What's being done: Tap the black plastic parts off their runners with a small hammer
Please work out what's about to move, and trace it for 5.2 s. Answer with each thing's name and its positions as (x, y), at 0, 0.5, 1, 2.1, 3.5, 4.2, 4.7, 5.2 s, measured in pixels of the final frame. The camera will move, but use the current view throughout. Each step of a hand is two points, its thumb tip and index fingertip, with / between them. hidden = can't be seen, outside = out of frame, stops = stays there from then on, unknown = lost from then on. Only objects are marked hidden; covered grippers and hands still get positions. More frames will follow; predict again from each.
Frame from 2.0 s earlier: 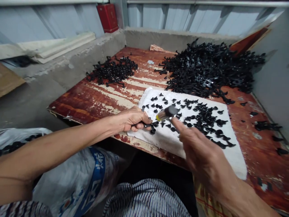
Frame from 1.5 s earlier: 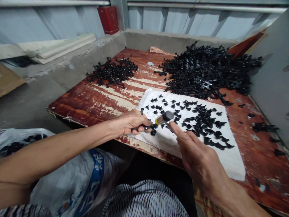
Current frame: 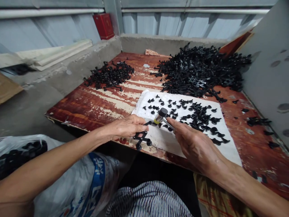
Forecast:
small hammer with yellow and black tips: (166, 121) (168, 122) (171, 135) (177, 135) (176, 135) (175, 127) (175, 132) (178, 134)
black plastic branched runner: (143, 136) (142, 136) (142, 137) (147, 139) (147, 139) (146, 136) (148, 138) (149, 139)
right hand: (181, 135)/(167, 119) (181, 135)/(168, 119) (187, 149)/(173, 132) (188, 149)/(179, 134) (187, 150)/(178, 134) (188, 143)/(176, 123) (188, 147)/(176, 129) (190, 149)/(179, 132)

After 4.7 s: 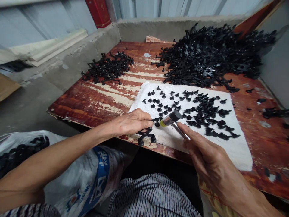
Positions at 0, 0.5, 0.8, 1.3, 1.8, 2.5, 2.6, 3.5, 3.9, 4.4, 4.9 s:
small hammer with yellow and black tips: (176, 126) (179, 129) (179, 129) (179, 129) (182, 123) (173, 119) (172, 121) (183, 131) (183, 131) (178, 122) (175, 118)
right hand: (190, 142)/(177, 123) (192, 145)/(180, 127) (192, 145)/(181, 127) (191, 145)/(181, 127) (194, 142)/(182, 122) (191, 141)/(177, 118) (192, 141)/(177, 118) (192, 148)/(186, 127) (193, 148)/(185, 127) (192, 142)/(182, 118) (194, 145)/(181, 118)

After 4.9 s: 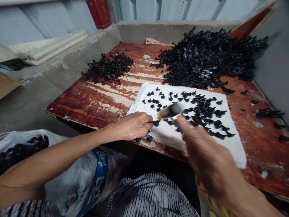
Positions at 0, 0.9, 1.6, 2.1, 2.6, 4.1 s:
small hammer with yellow and black tips: (174, 118) (174, 117) (178, 124) (192, 124) (193, 125) (183, 115)
black plastic branched runner: (147, 133) (157, 140) (157, 133) (160, 119) (157, 120) (156, 122)
left hand: (151, 125)/(147, 131) (164, 131)/(155, 135) (159, 126)/(159, 129) (158, 113)/(155, 118) (158, 112)/(152, 119) (157, 115)/(153, 121)
right hand: (191, 144)/(180, 117) (171, 131)/(173, 136) (172, 136)/(172, 140) (186, 133)/(182, 137) (186, 134)/(182, 136) (190, 131)/(184, 111)

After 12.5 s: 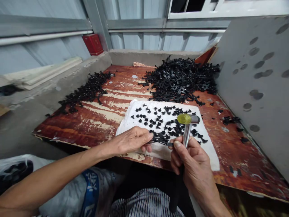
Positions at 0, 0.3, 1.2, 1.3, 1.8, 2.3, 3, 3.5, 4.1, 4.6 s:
small hammer with yellow and black tips: (187, 133) (177, 137) (178, 141) (179, 142) (181, 144) (181, 145) (177, 141) (155, 124) (158, 122) (151, 120)
black plastic branched runner: (159, 139) (151, 140) (140, 140) (140, 141) (138, 135) (139, 135) (139, 135) (138, 135) (138, 137) (142, 142)
left hand: (156, 135)/(150, 149) (153, 134)/(148, 140) (146, 135)/(141, 138) (146, 135)/(141, 138) (145, 128)/(141, 131) (146, 128)/(142, 132) (146, 129)/(141, 133) (144, 128)/(142, 133) (144, 129)/(141, 134) (149, 135)/(144, 140)
right hand: (174, 139)/(176, 143) (163, 144)/(165, 149) (171, 149)/(169, 150) (172, 151)/(170, 151) (173, 153)/(172, 152) (174, 154)/(172, 153) (175, 152)/(171, 141) (171, 140)/(157, 123) (172, 139)/(158, 121) (152, 128)/(150, 127)

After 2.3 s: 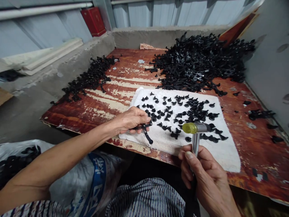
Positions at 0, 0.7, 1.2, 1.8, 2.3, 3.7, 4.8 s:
small hammer with yellow and black tips: (196, 142) (190, 136) (164, 115) (169, 113) (160, 111) (185, 111) (168, 103)
black plastic branched runner: (144, 127) (144, 127) (143, 127) (143, 129) (148, 135) (141, 114) (141, 113)
left hand: (152, 120)/(147, 124) (152, 120)/(147, 124) (150, 120)/(148, 125) (150, 121)/(147, 126) (156, 128)/(150, 133) (145, 111)/(144, 114) (146, 109)/(143, 109)
right hand: (186, 151)/(182, 149) (186, 149)/(183, 136) (183, 135)/(167, 115) (184, 133)/(169, 112) (160, 120)/(157, 119) (180, 120)/(181, 124) (179, 120)/(168, 102)

